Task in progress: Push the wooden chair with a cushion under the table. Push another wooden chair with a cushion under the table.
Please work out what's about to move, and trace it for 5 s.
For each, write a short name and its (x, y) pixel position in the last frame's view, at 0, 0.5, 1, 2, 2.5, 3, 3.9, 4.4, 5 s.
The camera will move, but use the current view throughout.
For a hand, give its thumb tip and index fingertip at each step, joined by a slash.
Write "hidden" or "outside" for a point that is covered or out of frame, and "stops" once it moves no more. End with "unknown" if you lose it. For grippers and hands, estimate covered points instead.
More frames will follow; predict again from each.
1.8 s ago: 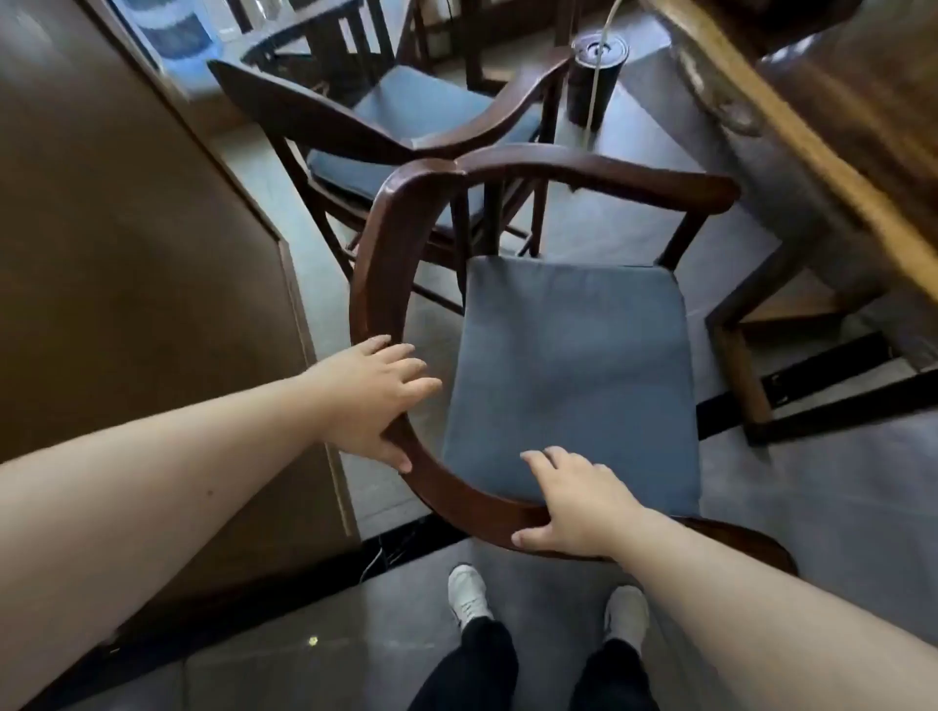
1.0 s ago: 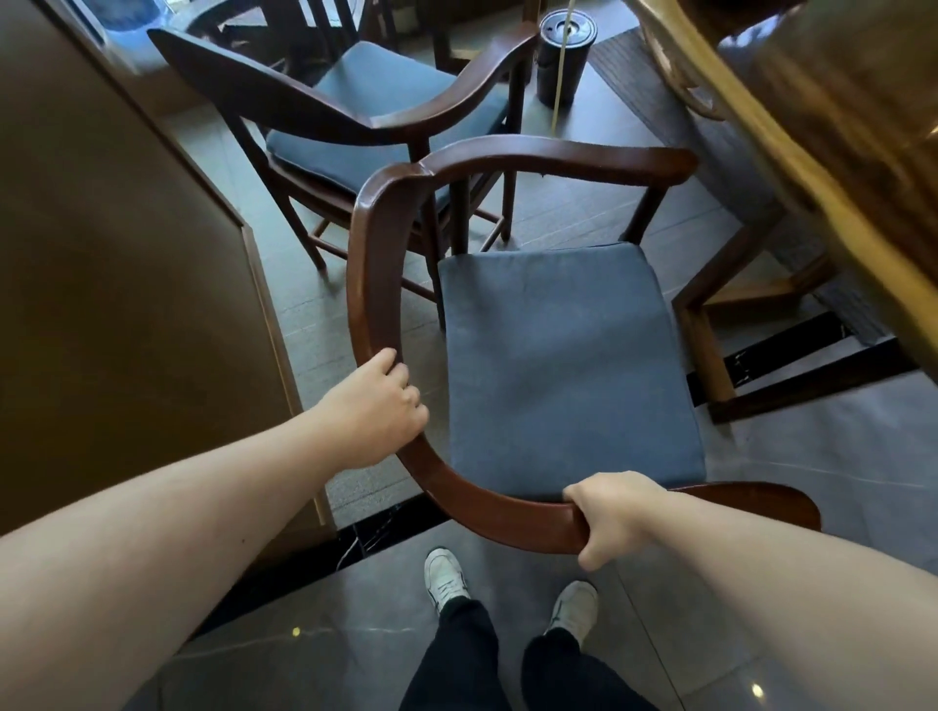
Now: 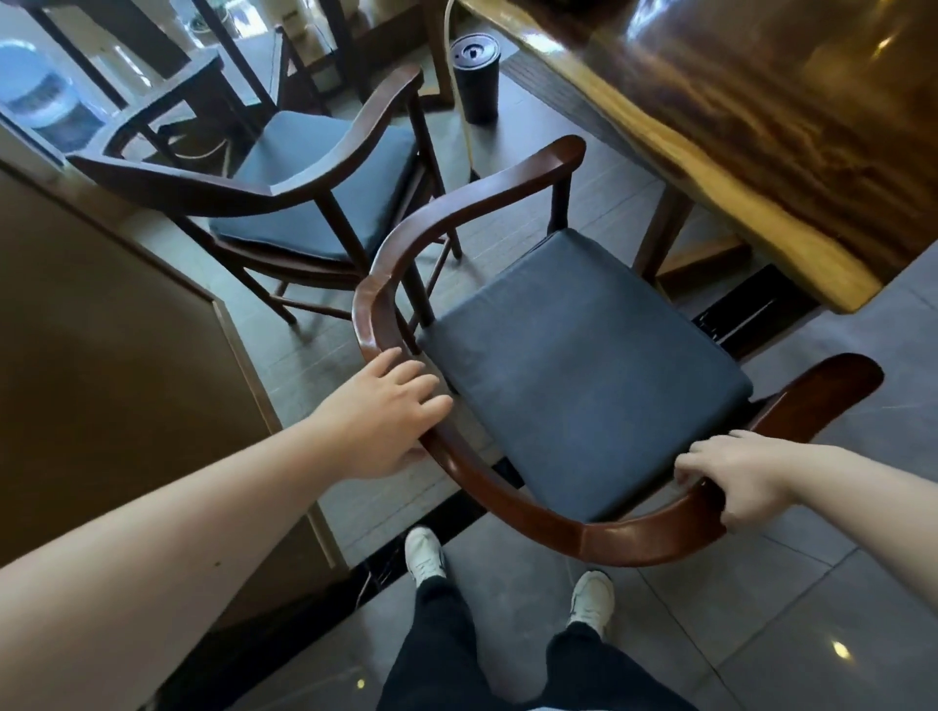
wooden armchair with blue cushion: (575, 374) (568, 371) (572, 354) (559, 314) (563, 316) (559, 302) stops
wooden armchair with blue cushion: (305, 188) (305, 188) (305, 188) (305, 188) (305, 188) (305, 188) (305, 188) (299, 180) (290, 171)
left hand: (430, 456)/(448, 406) (387, 415)/(427, 373) (401, 360)/(416, 344) (413, 302)/(423, 291) (411, 304)/(428, 286) (323, 273)/(325, 209) (181, 172)/(175, 119) (206, 203)/(213, 175) (194, 196)/(204, 197)
right hand: (721, 520)/(680, 484) (484, 479)/(515, 438) (485, 477)/(496, 447) (579, 443)/(587, 430) (567, 452)/(579, 418) (400, 266)/(397, 200) (271, 171)/(276, 136) (298, 155)/(329, 160) (321, 162)/(358, 168)

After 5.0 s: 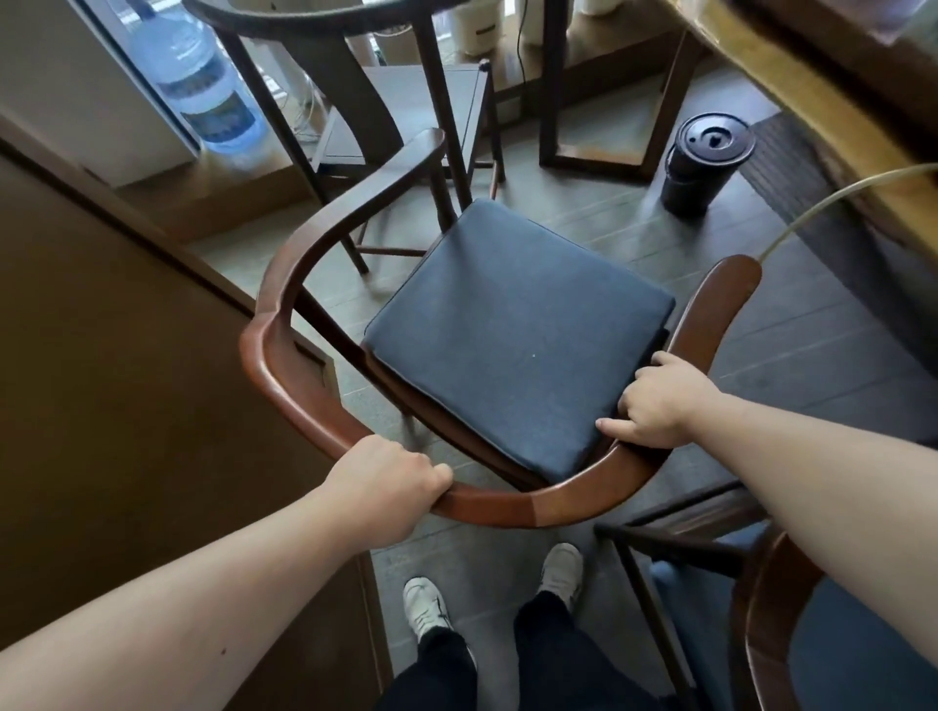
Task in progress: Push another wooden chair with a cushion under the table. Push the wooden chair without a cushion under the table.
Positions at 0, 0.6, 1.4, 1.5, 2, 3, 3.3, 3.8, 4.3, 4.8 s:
wooden armchair with blue cushion: (506, 344) (605, 349) (624, 270) (624, 270) (609, 246) (628, 208) (644, 216) (624, 201) (692, 329) (692, 329)
left hand: (418, 489)/(429, 484) (475, 441)/(480, 437) (545, 279)/(569, 260) (543, 253)/(564, 237) (475, 250)/(496, 250) (471, 236)/(486, 235) (508, 250)/(531, 246) (493, 238)/(539, 227) (479, 105)/(509, 72) (357, 20)/outside
right hand: (596, 419)/(637, 419) (667, 452)/(708, 474) (636, 370)/(662, 356) (624, 368)/(653, 357) (522, 406)/(590, 394) (528, 347)/(554, 358) (572, 367)/(599, 365) (538, 338)/(590, 335) (511, 159)/(556, 93) (431, 37)/outside

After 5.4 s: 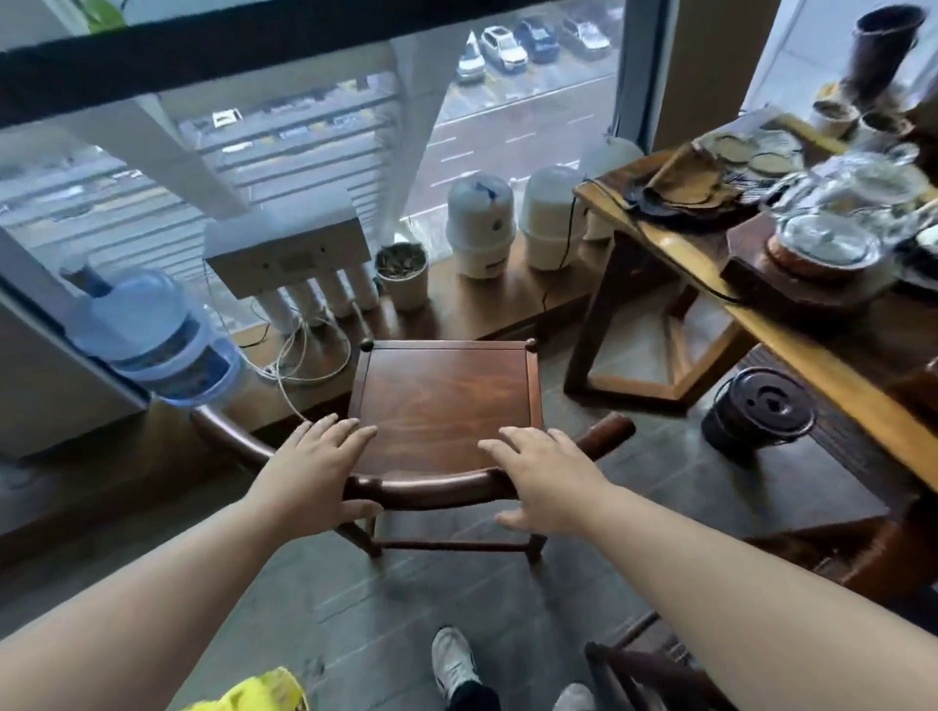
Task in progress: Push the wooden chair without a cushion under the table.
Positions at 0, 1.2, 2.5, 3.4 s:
wooden chair without cushion: (440, 425) (527, 450) (615, 423) (642, 413)
left hand: (382, 507)/(373, 421) (426, 511)/(432, 499) (502, 424)/(510, 424) (539, 429)/(550, 401)
right hand: (493, 515)/(483, 436) (593, 566)/(593, 547) (610, 572)/(625, 568) (614, 528)/(642, 522)

